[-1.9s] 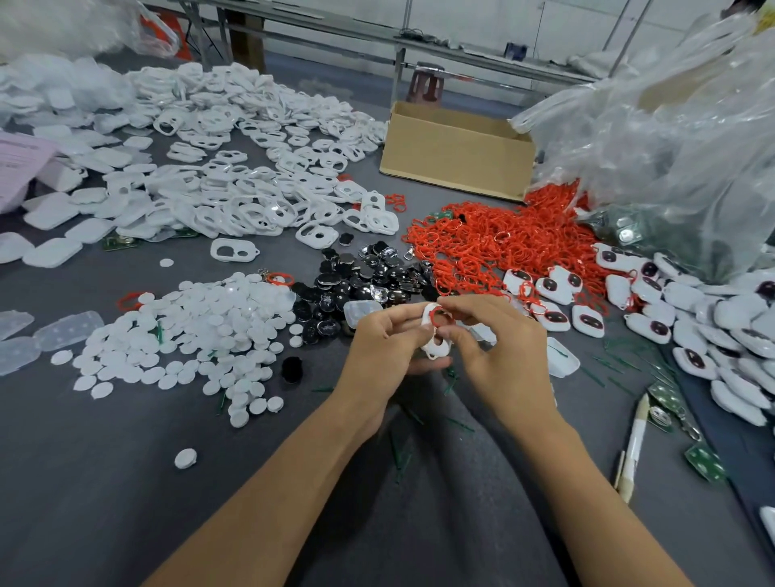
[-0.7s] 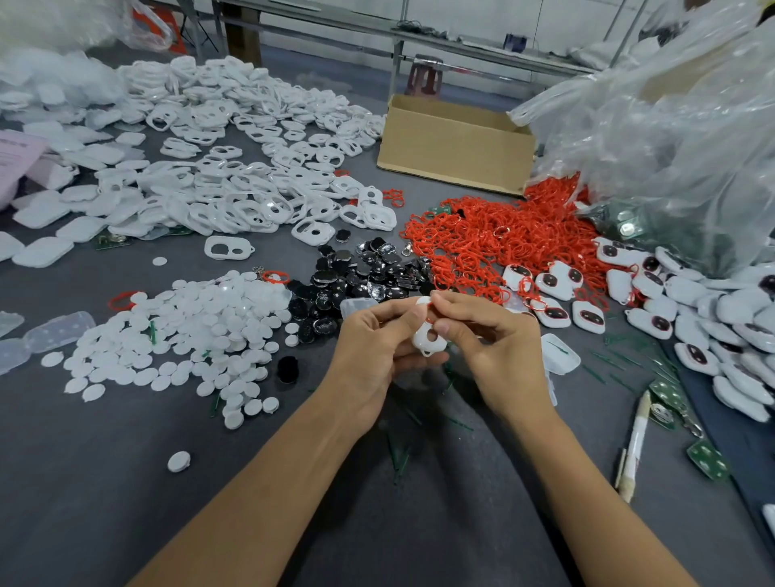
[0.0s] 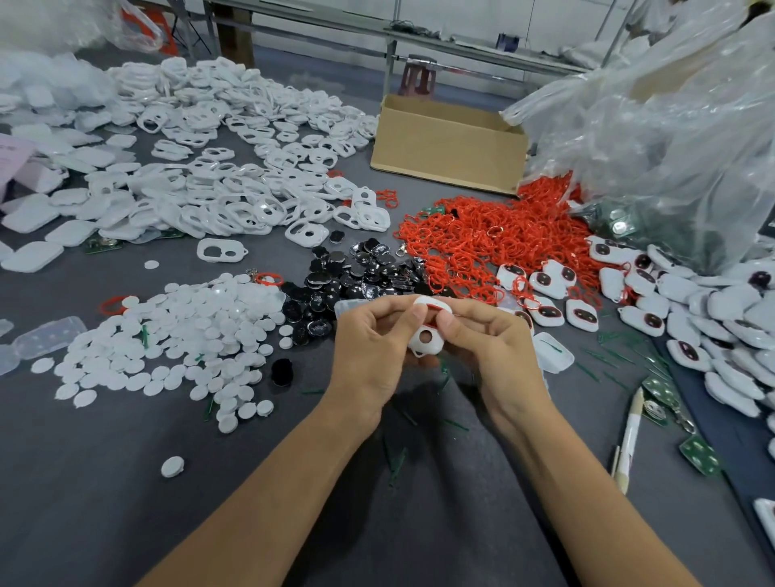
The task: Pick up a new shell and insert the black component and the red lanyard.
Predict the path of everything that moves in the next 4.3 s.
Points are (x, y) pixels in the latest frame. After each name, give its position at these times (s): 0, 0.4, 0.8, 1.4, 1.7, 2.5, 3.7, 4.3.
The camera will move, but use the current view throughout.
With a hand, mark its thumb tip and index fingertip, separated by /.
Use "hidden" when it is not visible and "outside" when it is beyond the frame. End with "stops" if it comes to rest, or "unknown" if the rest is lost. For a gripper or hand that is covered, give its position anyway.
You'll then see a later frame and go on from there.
white plastic shell with cutouts: (427, 327) (424, 322) (432, 312) (446, 348) (435, 366) (433, 331) (430, 331) (439, 333)
black oval component: hidden hidden hidden hidden hidden (473, 304) hidden (442, 322)
left hand: (423, 306)/(432, 305) (413, 304)/(427, 300) (437, 301)/(459, 306) (467, 334)/(460, 348) (449, 360)/(448, 361) (441, 323)/(450, 313) (434, 321)/(440, 311) (437, 321)/(440, 310)
right hand: (435, 320)/(425, 306) (434, 316)/(426, 308) (435, 314)/(431, 314) (469, 291)/(456, 294) (362, 330)/(345, 323) (482, 312)/(472, 294) (451, 333)/(447, 317) (447, 330)/(447, 310)

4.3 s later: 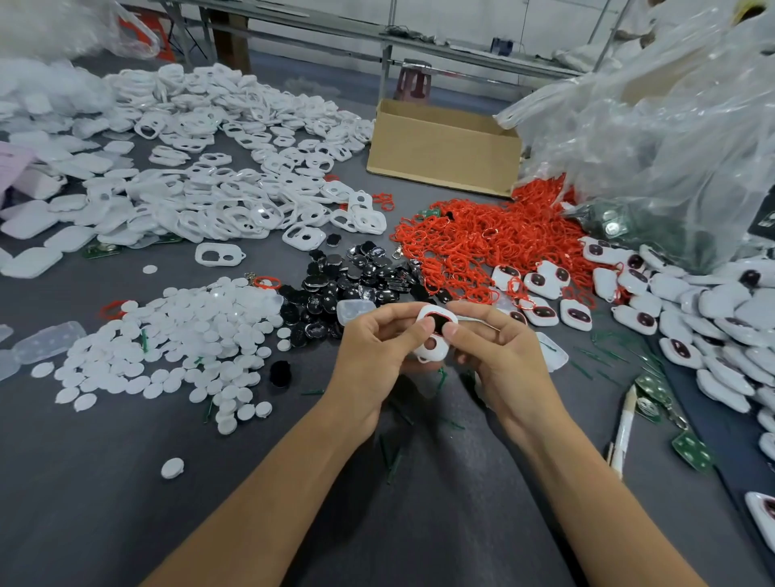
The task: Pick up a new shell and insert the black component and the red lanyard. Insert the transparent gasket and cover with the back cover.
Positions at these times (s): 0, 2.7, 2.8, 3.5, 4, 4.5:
white plastic shell with cutouts: (434, 333) (413, 328) (420, 328) (416, 331) stops
black oval component: (437, 322) (411, 325) (410, 325) (410, 329) stops
small white round button: hidden (400, 299) (430, 325) (426, 329) hidden hidden
left hand: (432, 322)/(435, 310) (408, 325)/(418, 320) (415, 320)/(422, 311) (411, 327)/(414, 314) (417, 334)/(416, 317) (423, 332)/(419, 322)
right hand: (441, 330)/(442, 310) (415, 300)/(394, 296) (444, 319)/(429, 318) (436, 328)/(431, 328) (436, 331)/(435, 334) (430, 333)/(425, 327)

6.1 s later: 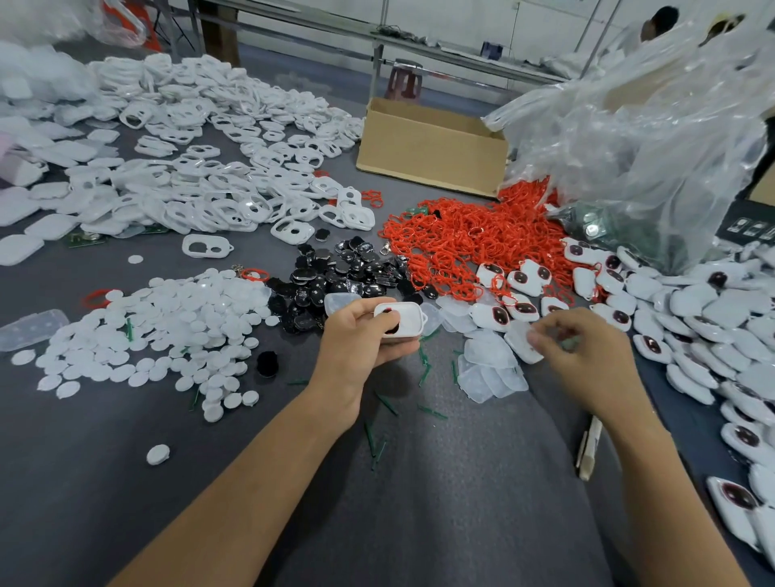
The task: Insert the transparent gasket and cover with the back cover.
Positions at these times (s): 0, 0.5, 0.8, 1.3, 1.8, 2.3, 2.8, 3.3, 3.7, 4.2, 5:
white plastic shell with cutouts: (401, 321) (404, 322) (403, 323) (405, 323) (403, 320) (405, 323) (402, 323) (404, 329) (417, 322) (414, 322) (410, 320)
black oval component: (390, 320) (394, 322) (394, 324) (395, 325) (395, 322) (395, 324) (400, 324) (405, 324) (409, 323) (404, 323) (399, 321)
transparent gasket: (524, 341) (450, 307) (434, 309) (428, 303) (405, 316) (405, 319) (402, 321) (404, 328) (417, 322) (414, 322) (410, 320)
green circuit board: (624, 382) (624, 382) (624, 382) (624, 382) (624, 382) (624, 382) (624, 382) (624, 382) (624, 382) (624, 382) (639, 366)
left hand: (396, 316)/(402, 307) (397, 317)/(405, 309) (397, 316)/(407, 309) (394, 312)/(407, 307) (385, 305)/(407, 304) (382, 307)/(402, 302) (396, 321)/(405, 305) (405, 333)/(406, 310) (424, 346)/(414, 307) (421, 345)/(411, 308) (410, 340)/(405, 307)
right hand: (531, 338)/(530, 339) (464, 299)/(455, 298) (448, 302)/(436, 298) (441, 311)/(435, 300) (417, 317)/(423, 310) (415, 322)/(423, 307) (408, 323)/(412, 308) (420, 320)/(415, 313) (436, 316)/(432, 315) (445, 303)/(442, 300) (613, 390)/(607, 375)

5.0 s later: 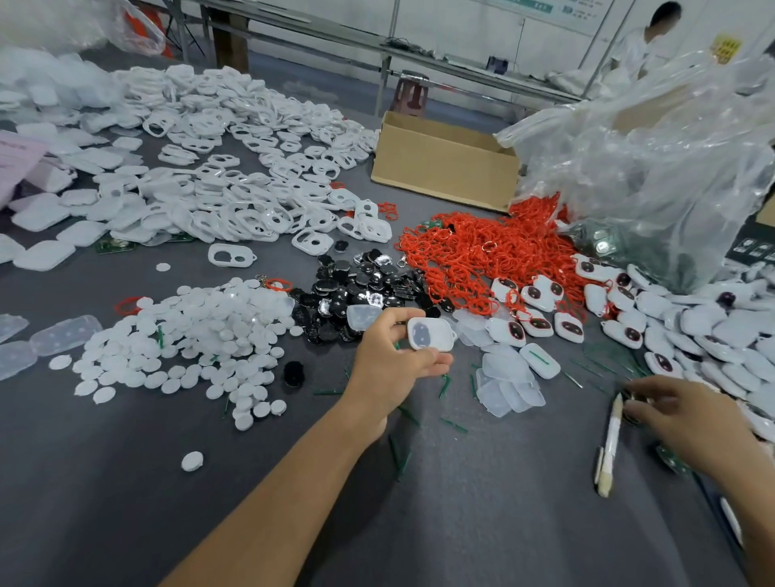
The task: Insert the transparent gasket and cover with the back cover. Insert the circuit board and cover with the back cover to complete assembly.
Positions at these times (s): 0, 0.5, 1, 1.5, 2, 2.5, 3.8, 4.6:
green circuit board: (656, 383) (662, 375) (457, 326) (434, 334) (430, 336) stops
left hand: (432, 354)/(426, 320) (434, 354)/(426, 321) (442, 360)/(431, 321) (447, 358)/(431, 323) (442, 359)/(429, 324) (437, 357)/(429, 324) (427, 340)/(430, 321) (426, 337)/(430, 318)
right hand: (627, 407)/(621, 392) (667, 372)/(651, 363) (469, 320)/(462, 306) (448, 326)/(441, 313) (444, 328)/(437, 317) (442, 341)/(443, 332) (440, 337)/(438, 324) (439, 338)/(440, 326)

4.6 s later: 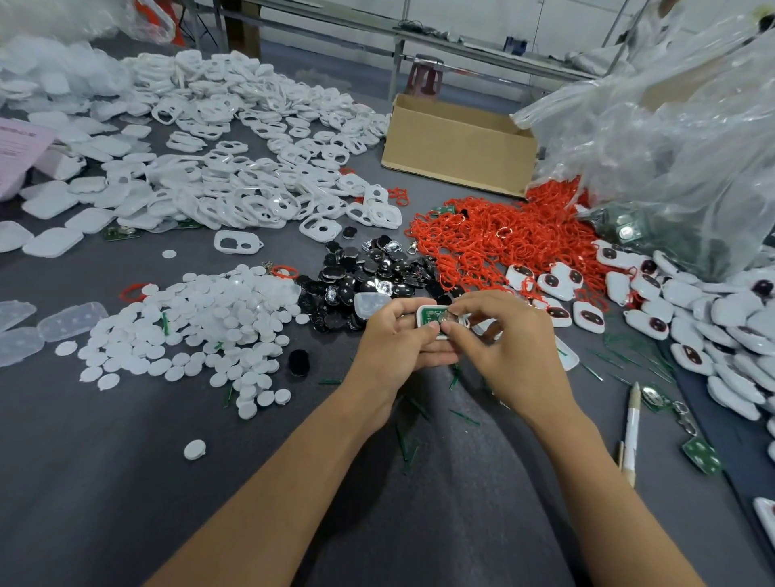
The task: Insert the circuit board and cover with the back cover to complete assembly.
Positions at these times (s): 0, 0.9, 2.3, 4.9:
white plastic shell with cutouts: (437, 321) hidden hidden (449, 332)
right hand: (449, 327)/(449, 314) (366, 258)/(358, 248) (121, 222)/(136, 174) (458, 315)/(457, 323)

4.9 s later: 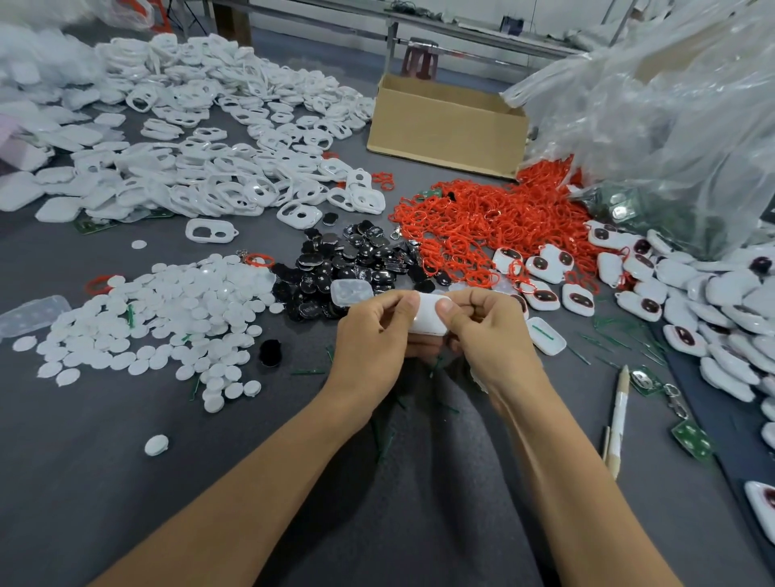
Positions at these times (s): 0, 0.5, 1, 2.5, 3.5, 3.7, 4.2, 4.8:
white back cover: (429, 312) (428, 301) (437, 285) (491, 313) (477, 318) (476, 320) (484, 316) (495, 310)
right hand: (438, 299)/(436, 307) (422, 322)/(425, 291) (452, 288)/(435, 297) (445, 301)/(444, 304) (441, 313)/(440, 302) (440, 314)/(439, 302) (498, 273)/(467, 275) (488, 284)/(467, 306)

